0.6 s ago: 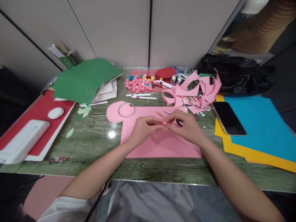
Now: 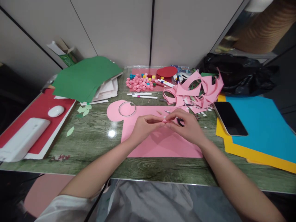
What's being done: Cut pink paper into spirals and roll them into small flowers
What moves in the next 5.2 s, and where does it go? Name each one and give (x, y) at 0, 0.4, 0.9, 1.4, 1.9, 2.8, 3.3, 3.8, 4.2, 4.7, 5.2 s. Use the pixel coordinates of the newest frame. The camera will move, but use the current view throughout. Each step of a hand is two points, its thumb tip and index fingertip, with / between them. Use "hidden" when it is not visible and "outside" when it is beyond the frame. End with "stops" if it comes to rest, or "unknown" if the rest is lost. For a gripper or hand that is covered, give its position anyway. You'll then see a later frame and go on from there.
pink paper spiral flower: (164, 121) (164, 125) (164, 123) (165, 126) (165, 127) (165, 128) (166, 124) (165, 132) (166, 125) (166, 132) (166, 127)
left hand: (166, 125)/(165, 121) (165, 128)/(164, 125) (166, 125)/(164, 122) (167, 127)/(165, 124) (167, 128)/(166, 125) (168, 132)/(166, 127) (167, 127)/(165, 123) (168, 134)/(166, 132) (166, 126)/(164, 123) (168, 133)/(166, 131) (168, 128)/(166, 125)
right hand: (167, 124)/(166, 122) (168, 127)/(166, 125) (167, 124)/(166, 124) (167, 125)/(167, 126) (168, 127)/(167, 128) (168, 129)/(168, 131) (166, 124)/(168, 127) (169, 132)/(168, 133) (166, 123)/(166, 124) (168, 131)/(168, 131) (168, 126)/(168, 128)

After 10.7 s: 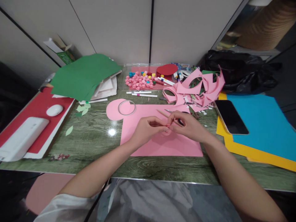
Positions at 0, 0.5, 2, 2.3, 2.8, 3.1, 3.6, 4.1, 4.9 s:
pink paper spiral flower: (168, 128) (169, 125) (169, 123) (169, 124) (168, 122) (167, 122) (167, 123) (165, 128) (164, 121)
left hand: (169, 129)/(166, 127) (170, 128)/(165, 124) (168, 126)/(165, 125) (168, 127)/(167, 121) (167, 126)/(167, 121) (166, 124)/(166, 121) (167, 125)/(166, 121) (168, 129)/(165, 123) (165, 124)/(162, 118)
right hand: (169, 127)/(169, 127) (170, 128)/(169, 127) (168, 125)/(171, 124) (168, 125)/(171, 124) (167, 125)/(169, 123) (166, 123)/(167, 123) (167, 123)/(169, 123) (165, 126)/(167, 128) (166, 120)/(167, 122)

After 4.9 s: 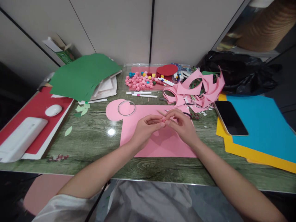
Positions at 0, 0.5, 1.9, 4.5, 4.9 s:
pink paper spiral flower: (165, 122) (164, 133) (166, 123) (162, 119) (163, 120)
left hand: (166, 125)/(162, 119) (165, 136)/(164, 125) (167, 126)/(164, 116) (163, 122)/(160, 113) (164, 123)/(161, 114)
right hand: (166, 121)/(167, 123) (165, 134)/(165, 134) (169, 125)/(169, 123) unknown

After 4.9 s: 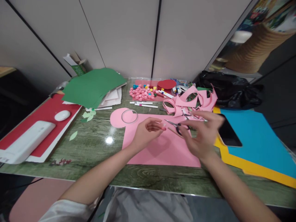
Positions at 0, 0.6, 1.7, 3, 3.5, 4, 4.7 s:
pink paper spiral flower: (164, 128) (165, 132) (164, 131) (167, 135) (168, 137) (165, 134) (167, 136)
left hand: (164, 131)/(161, 123) (163, 134)/(169, 127) (162, 133)/(164, 123) (164, 137)/(169, 124) (166, 140)/(165, 125) (162, 136)/(168, 126) (166, 137)/(170, 129)

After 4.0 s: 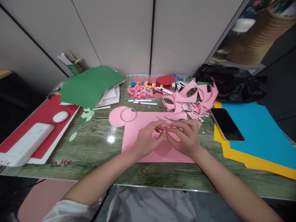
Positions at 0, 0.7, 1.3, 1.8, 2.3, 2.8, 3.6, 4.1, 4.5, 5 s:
left hand: (161, 133)/(166, 123) (165, 135)/(169, 126) (168, 135)/(164, 119) (168, 133)/(164, 122) (167, 133)/(164, 123) (169, 133)/(167, 131) (168, 134)/(167, 132) (168, 135)/(167, 134) (168, 134)/(168, 132) (166, 133)/(166, 132)

